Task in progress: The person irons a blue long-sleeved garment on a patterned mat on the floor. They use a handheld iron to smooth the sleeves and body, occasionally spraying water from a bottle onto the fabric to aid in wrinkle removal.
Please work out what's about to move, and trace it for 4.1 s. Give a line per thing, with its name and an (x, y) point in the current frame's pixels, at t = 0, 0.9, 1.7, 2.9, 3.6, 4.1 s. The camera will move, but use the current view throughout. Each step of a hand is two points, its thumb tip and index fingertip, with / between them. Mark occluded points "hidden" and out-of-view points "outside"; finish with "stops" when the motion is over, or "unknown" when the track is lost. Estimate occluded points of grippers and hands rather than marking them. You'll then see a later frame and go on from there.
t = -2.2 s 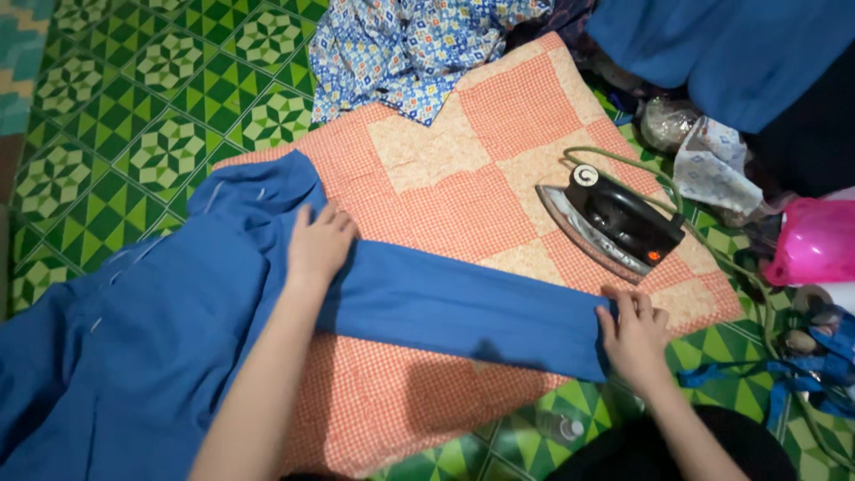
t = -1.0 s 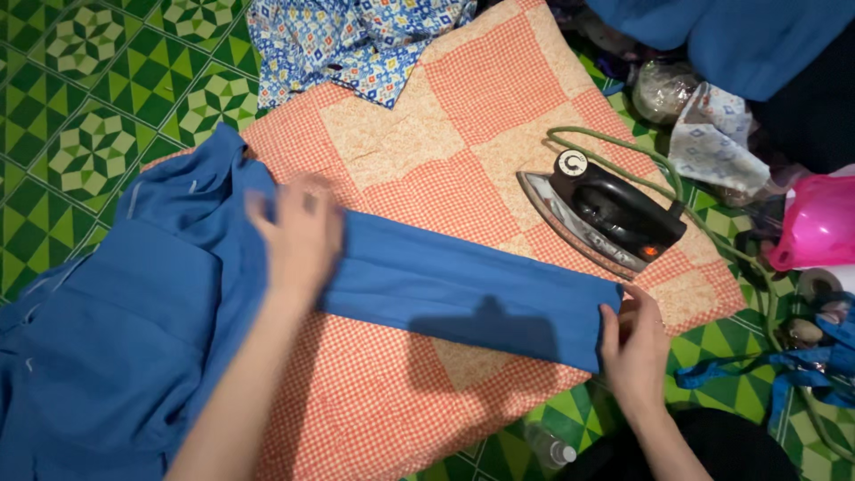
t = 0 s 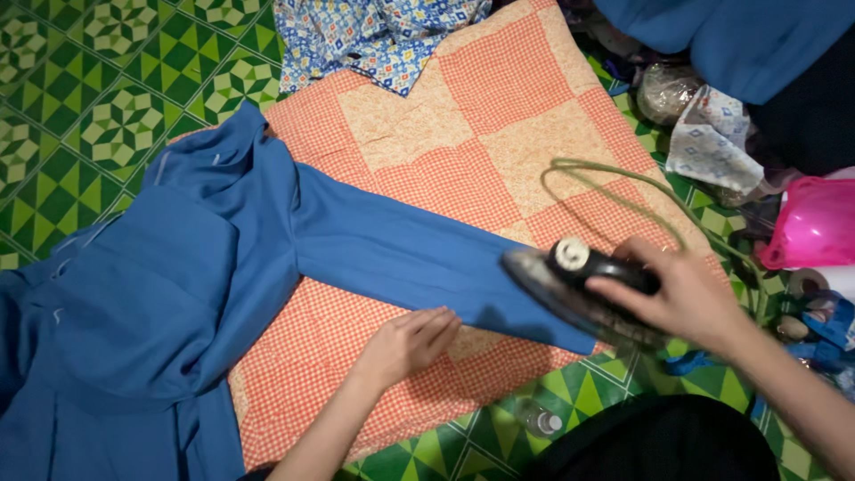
black and silver clothes iron: (588, 291) (515, 314) (430, 284) (570, 326) (379, 243) (506, 284)
blue long-sleeved garment: (265, 247) (264, 253) (243, 256) (242, 257) (242, 251) (247, 250)
left hand: (440, 337)/(455, 316) (351, 262)/(336, 238) (325, 256)/(301, 220) (313, 250)/(283, 215) stops
right hand: (597, 289)/(614, 260) (509, 308)/(526, 280) (411, 276)/(437, 255) (574, 318)/(592, 293) (357, 231)/(375, 207) (499, 273)/(517, 247)

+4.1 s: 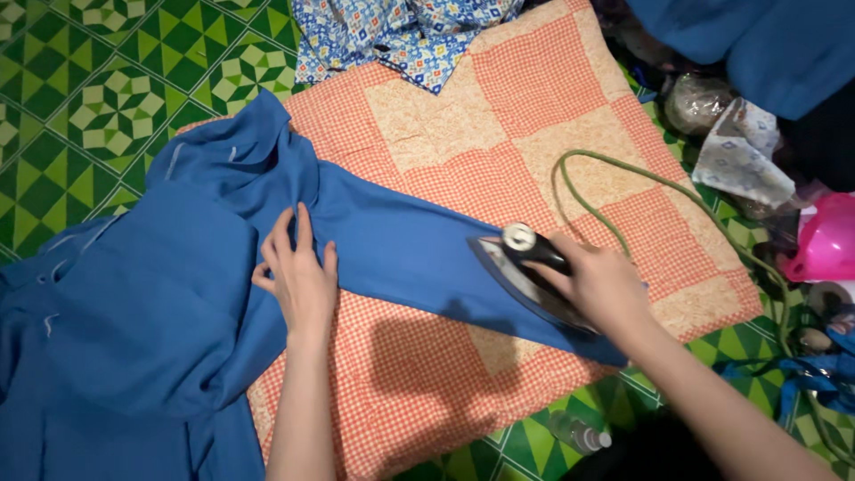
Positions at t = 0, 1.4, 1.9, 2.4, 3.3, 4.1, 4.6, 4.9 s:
black and silver clothes iron: (537, 281) (539, 311) (602, 321) (603, 318) (613, 328) (613, 324) (613, 321) (606, 326)
blue long-sleeved garment: (265, 243) (265, 246) (289, 248) (289, 253) (292, 257) stops
left hand: (332, 249)/(302, 210) (336, 246)/(305, 205) (411, 312)/(415, 292) (408, 312)/(416, 299) (438, 322)/(449, 306) (463, 327)/(471, 312) (471, 328)/(476, 320) (448, 326)/(464, 305)
right hand: (532, 270)/(549, 243) (534, 309)/(546, 275) (606, 316)/(622, 286) (602, 313)/(618, 284) (612, 324)/(629, 294) (608, 317)/(628, 290) (610, 316)/(628, 289) (607, 324)/(622, 296)

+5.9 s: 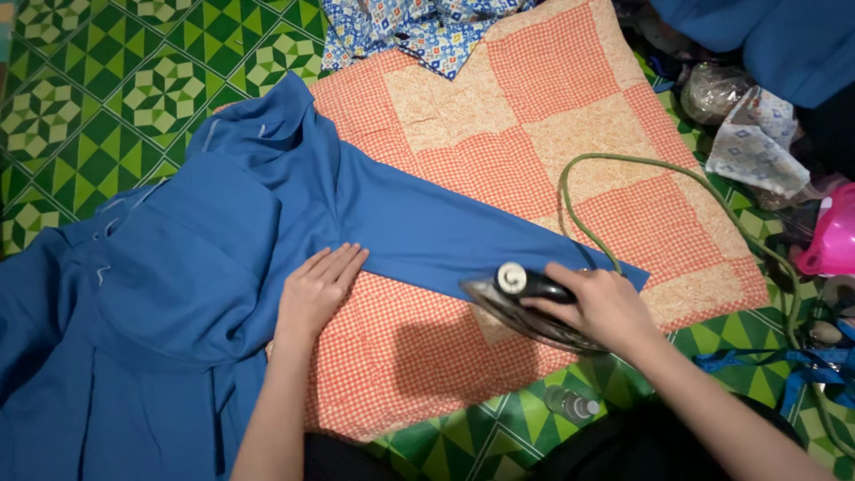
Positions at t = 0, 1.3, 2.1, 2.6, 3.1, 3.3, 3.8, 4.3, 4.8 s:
black and silver clothes iron: (532, 306) (552, 303) (446, 225) (397, 213) (394, 224) (416, 226) (576, 282) (438, 212) (563, 274)
blue long-sleeved garment: (302, 224) (295, 222) (311, 226) (301, 222) (301, 224) (305, 222) (311, 231) (315, 228) (324, 228)
left hand: (350, 270)/(361, 249) (347, 267)/(354, 250) (337, 146)/(324, 130) (314, 136)/(315, 133) (312, 136)/(314, 133) (310, 135)/(312, 131) (358, 160)/(353, 150) (347, 155)/(344, 146) (347, 149)/(345, 144)
right hand: (528, 305)/(544, 276) (548, 299)/(566, 272) (429, 215)/(450, 195) (381, 209)/(398, 188) (381, 217)/(394, 190) (399, 219)/(412, 194) (574, 275)/(599, 259) (414, 208)/(433, 186) (560, 275)/(579, 254)

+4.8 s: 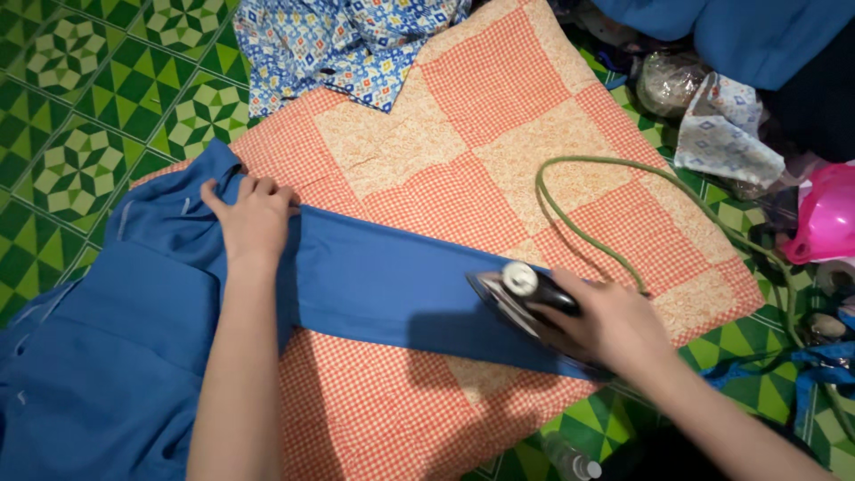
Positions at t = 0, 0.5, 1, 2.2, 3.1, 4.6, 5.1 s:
black and silver clothes iron: (540, 313) (401, 313) (322, 296) (583, 311) (623, 224) stops
blue long-sleeved garment: (281, 294) (258, 296) (261, 295) (271, 296) (140, 353) (232, 425) (177, 439)
left hand: (291, 206)/(288, 201) (275, 241)/(262, 211) (266, 242)/(259, 224) (279, 210)/(287, 202) outside outside/(161, 470) outside
right hand: (536, 315)/(553, 288) (400, 308)/(413, 276) (332, 285)/(350, 255) (592, 298)/(612, 274) (646, 241)/(643, 222) (695, 270)/(691, 271) (735, 198)/(727, 207)

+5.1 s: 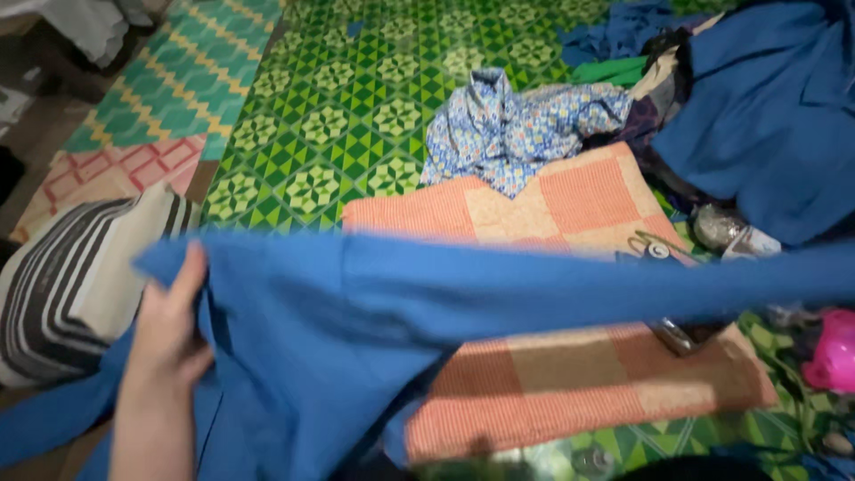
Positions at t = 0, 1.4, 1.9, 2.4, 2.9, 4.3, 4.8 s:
black and silver clothes iron: (671, 267) (671, 267) (671, 267) (671, 267) (639, 286) (502, 325) (457, 326)
blue long-sleeved garment: (361, 334) (416, 293) (413, 291) (403, 296) (402, 298) (397, 308) (397, 310)
left hand: (197, 256)/(207, 246) (326, 358)/(323, 364) (287, 328)/(291, 323) (308, 361)/(297, 371) (366, 363)/(313, 365) (350, 368)/(315, 360) (349, 369)/(313, 359)
right hand: (775, 340)/(771, 350) (694, 384)/(696, 395) (688, 384)/(689, 398) (662, 383)/(666, 389) (660, 312)/(680, 294) (513, 356)/(527, 333) (477, 342)/(499, 330)

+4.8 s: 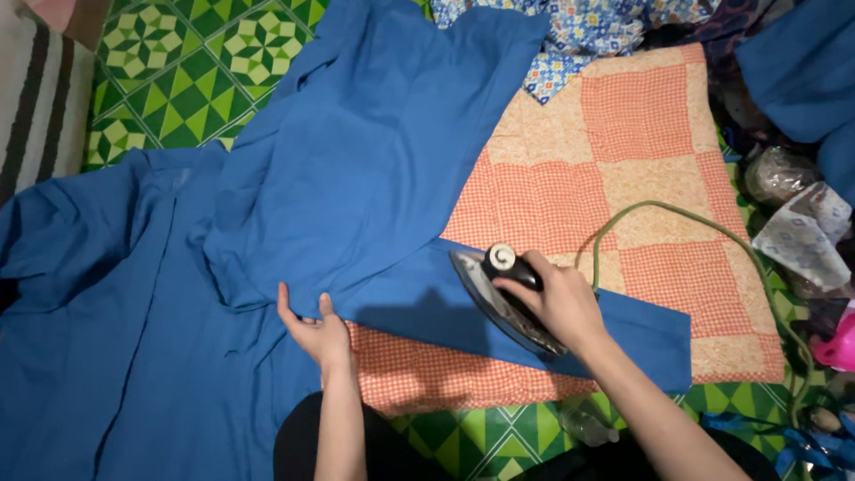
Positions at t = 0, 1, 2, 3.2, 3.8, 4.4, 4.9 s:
black and silver clothes iron: (513, 299) (500, 303) (470, 299) (412, 291) (378, 293) (461, 305) (476, 309)
blue long-sleeved garment: (390, 224) (385, 229) (372, 230) stops
left hand: (326, 294)/(279, 281) (347, 293)/(313, 269) (364, 290)/(271, 274) (317, 291)/(257, 280) (305, 303)/(253, 287) (313, 298)/(249, 288) (338, 298)/(285, 280)
right hand: (499, 282)/(525, 267) (472, 296)/(494, 268) (439, 299)/(460, 269) (377, 291)/(403, 265) (341, 290)/(364, 261) (433, 307)/(450, 274) (451, 313)/(469, 281)

